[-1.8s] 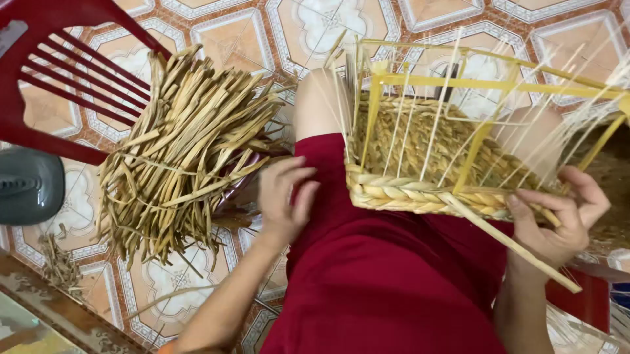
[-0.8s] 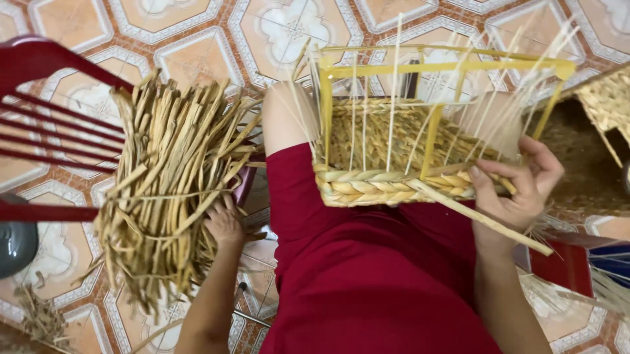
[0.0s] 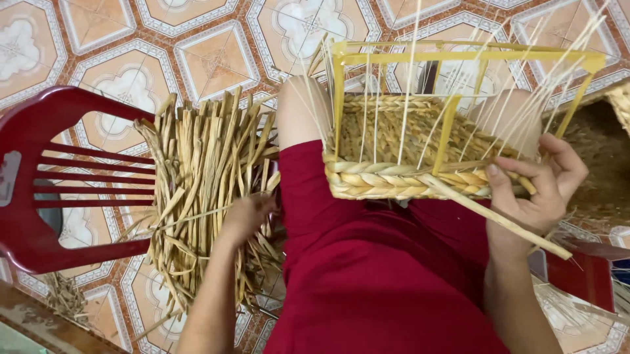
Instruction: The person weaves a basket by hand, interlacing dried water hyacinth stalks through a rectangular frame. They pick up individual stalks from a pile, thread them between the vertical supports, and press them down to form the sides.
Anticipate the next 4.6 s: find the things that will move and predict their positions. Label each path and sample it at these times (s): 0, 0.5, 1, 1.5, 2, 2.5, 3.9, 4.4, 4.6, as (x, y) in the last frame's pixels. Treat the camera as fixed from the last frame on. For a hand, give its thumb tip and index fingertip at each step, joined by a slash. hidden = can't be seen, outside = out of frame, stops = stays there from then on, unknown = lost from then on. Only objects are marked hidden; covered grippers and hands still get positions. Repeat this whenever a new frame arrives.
partly woven rectangular basket: (433, 128) (430, 131) (433, 129) (432, 123) (432, 122) (429, 123) (428, 123) (429, 126) (418, 127)
short pale hyacinth stalk: (498, 218) (498, 218) (498, 218) (498, 218) (498, 218) (498, 218) (498, 218) (495, 223) (487, 169)
flat tan hyacinth stalk: hidden hidden (244, 119) (595, 257) (588, 218) (471, 171) (455, 173) (483, 201) (501, 219)
left hand: (271, 208)/(268, 202) (224, 139)/(218, 139) (240, 158)/(252, 151) (433, 207)/(457, 176) (424, 162)/(425, 158) (422, 148)/(424, 141) (418, 167)/(417, 153) (405, 201)/(449, 170) (428, 177)/(433, 170)
right hand: (488, 169)/(498, 169) (488, 177)/(497, 174) outside (550, 243)/(549, 224) (571, 228)/(574, 207) (448, 168)/(453, 157) (444, 177)/(453, 165) (469, 225)/(460, 215) (486, 168)/(467, 157)

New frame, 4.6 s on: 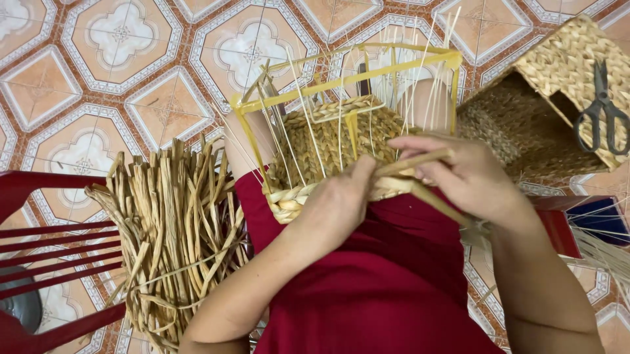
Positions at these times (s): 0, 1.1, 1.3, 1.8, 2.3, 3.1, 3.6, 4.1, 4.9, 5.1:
short pale hyacinth stalk: (413, 162) (433, 170) (434, 174) (424, 159) (413, 177) (434, 195) (437, 181) (438, 185) hidden hidden
flat tan hyacinth stalk: (438, 205) (429, 229) (430, 229) (401, 199) (474, 130) (429, 165) (440, 165) (515, 172) (446, 237) (446, 221)
left hand: (366, 182)/(369, 175) (387, 170)/(399, 157) (388, 169)/(396, 155) (382, 162)/(386, 150) (392, 167)/(384, 171) (394, 168)/(392, 167) (393, 161)/(397, 159) (409, 187)/(414, 163) (416, 161)/(413, 163) (426, 170)/(428, 163)
right hand: (412, 162)/(394, 155) (441, 173)/(438, 152) (436, 208)/(429, 174) (411, 215)/(423, 199) (427, 180)/(425, 165) (431, 174)/(430, 150) (454, 168)/(460, 158) (438, 197)/(441, 184) (428, 180)/(430, 167) (437, 174)/(445, 159)

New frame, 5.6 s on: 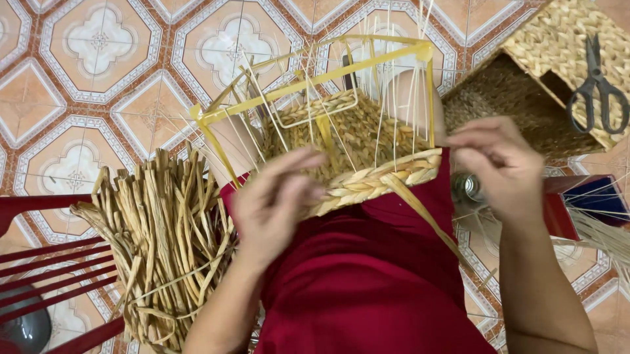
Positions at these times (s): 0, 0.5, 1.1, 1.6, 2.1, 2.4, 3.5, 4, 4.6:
partly woven rectangular basket: (325, 133) (325, 133) (341, 135) (330, 137) (330, 137) (322, 136) stops
flat tan hyacinth stalk: (428, 218) (428, 218) (428, 218) (428, 218) (428, 218) (428, 218) (429, 226) (499, 202) (525, 185)
long golden hyacinth stalk: hidden hidden hidden (250, 222) (431, 253) (532, 216) hidden (447, 169) (427, 185)
left hand: (298, 178)/(300, 151) (176, 220)/(174, 216) (181, 213)/(178, 219) (244, 259)/(248, 252) (373, 259)/(374, 238) (371, 198)/(374, 179) (388, 175)/(381, 171) (402, 180)/(406, 153) (400, 170)/(397, 168)
right hand: (459, 153)/(454, 142) (476, 140)/(471, 135) (477, 143)/(475, 140) (408, 223)/(400, 183) (509, 204)/(492, 208) (575, 185)/(557, 179) (394, 177)/(401, 162) (437, 204)/(441, 194) (423, 146)/(418, 141)

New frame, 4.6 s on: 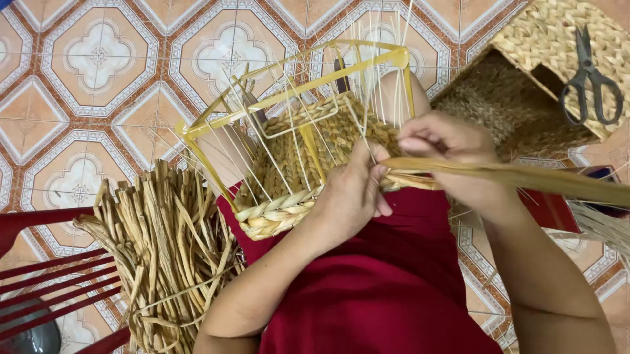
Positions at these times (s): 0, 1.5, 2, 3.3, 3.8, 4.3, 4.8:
flat tan hyacinth stalk: (512, 175) (519, 133) (478, 174) (437, 177) (498, 199) (452, 169) (524, 82)
long golden hyacinth stalk: (413, 180) (415, 178) (454, 134) (439, 89) (524, 188) (482, 256) (458, 266)
left hand: (386, 167)/(383, 165) (394, 151)/(388, 142) (403, 158)/(393, 158) (394, 144)/(396, 138) (438, 173)/(427, 148) (407, 159)/(416, 150) (389, 152)/(405, 145)
right hand: (408, 142)/(403, 137) (419, 177)/(423, 170) (442, 179)/(446, 161) (460, 114)/(451, 114) outside (441, 172)/(431, 161) (416, 147)/(423, 130)

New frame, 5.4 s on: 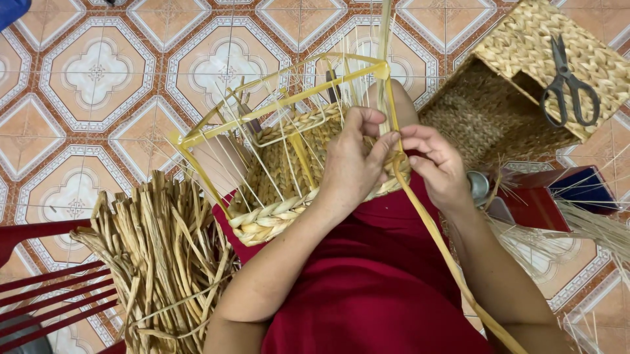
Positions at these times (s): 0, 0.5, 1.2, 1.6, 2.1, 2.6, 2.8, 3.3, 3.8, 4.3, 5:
flat tan hyacinth stalk: (384, 74) (378, 99) (363, 261) (369, 258) (354, 262) (354, 262) (354, 262) (319, 210) (416, 76) (344, 186) (330, 187)
long golden hyacinth stalk: (453, 265) (456, 249) (451, 252) (513, 189) (287, 102) (242, 129) (230, 127) (230, 127) (230, 127) (248, 131) (208, 243)
left hand: (393, 135)/(379, 122) (377, 168)/(379, 148) (360, 186)/(370, 162) (388, 157)/(387, 162) (347, 173)/(355, 137) (301, 219)/(299, 206) (364, 261)/(330, 185) (307, 162)/(330, 171) (369, 164)/(371, 159) (327, 206)/(312, 196) (345, 243)/(328, 205)
right hand: (412, 160)/(404, 132) (413, 158)/(414, 135) (393, 151)/(390, 141) (398, 142)/(396, 134) (391, 154)/(385, 145) (393, 148)/(392, 137) (404, 141)/(397, 118) (373, 171)/(369, 160) (392, 155)/(387, 150) (377, 161)/(372, 157) (396, 138)/(390, 132)

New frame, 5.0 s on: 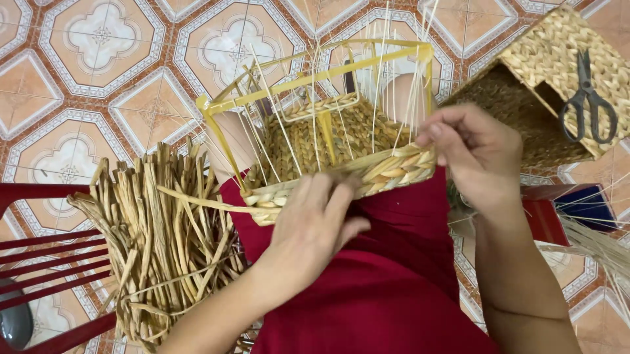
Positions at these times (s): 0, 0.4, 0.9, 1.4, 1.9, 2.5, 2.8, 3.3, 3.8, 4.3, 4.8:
flat tan hyacinth stalk: (359, 169) (359, 173) (359, 178) (359, 183) (325, 202) (325, 202) (325, 202) (325, 202) (325, 202) (369, 174) hidden
long golden hyacinth stalk: (236, 207) (234, 182) (403, 74) (212, 102) (256, 186) stops
thin dried hyacinth stalk: hidden hidden hidden hidden hidden (184, 210) (154, 206) (195, 236) (323, 222) (258, 226) (271, 226)
left hand: (367, 227)/(357, 186) (333, 196)/(341, 178) (383, 139)/(384, 138) (343, 175)/(334, 159) (201, 195)/(193, 189) (195, 222)/(187, 226) (170, 222)/(176, 218) (173, 255)/(186, 247) (345, 229)/(348, 186) (371, 163)/(369, 155) (376, 167)/(372, 155)
right hand: (427, 129)/(422, 122) (381, 170)/(377, 156) (395, 151)/(393, 142) (375, 160)/(369, 153) (404, 148)/(403, 126) (444, 138)/(440, 134) (444, 137)/(440, 134) (401, 195)/(396, 162) (368, 212)/(367, 201) (393, 156)/(394, 149) (397, 183)/(401, 177)

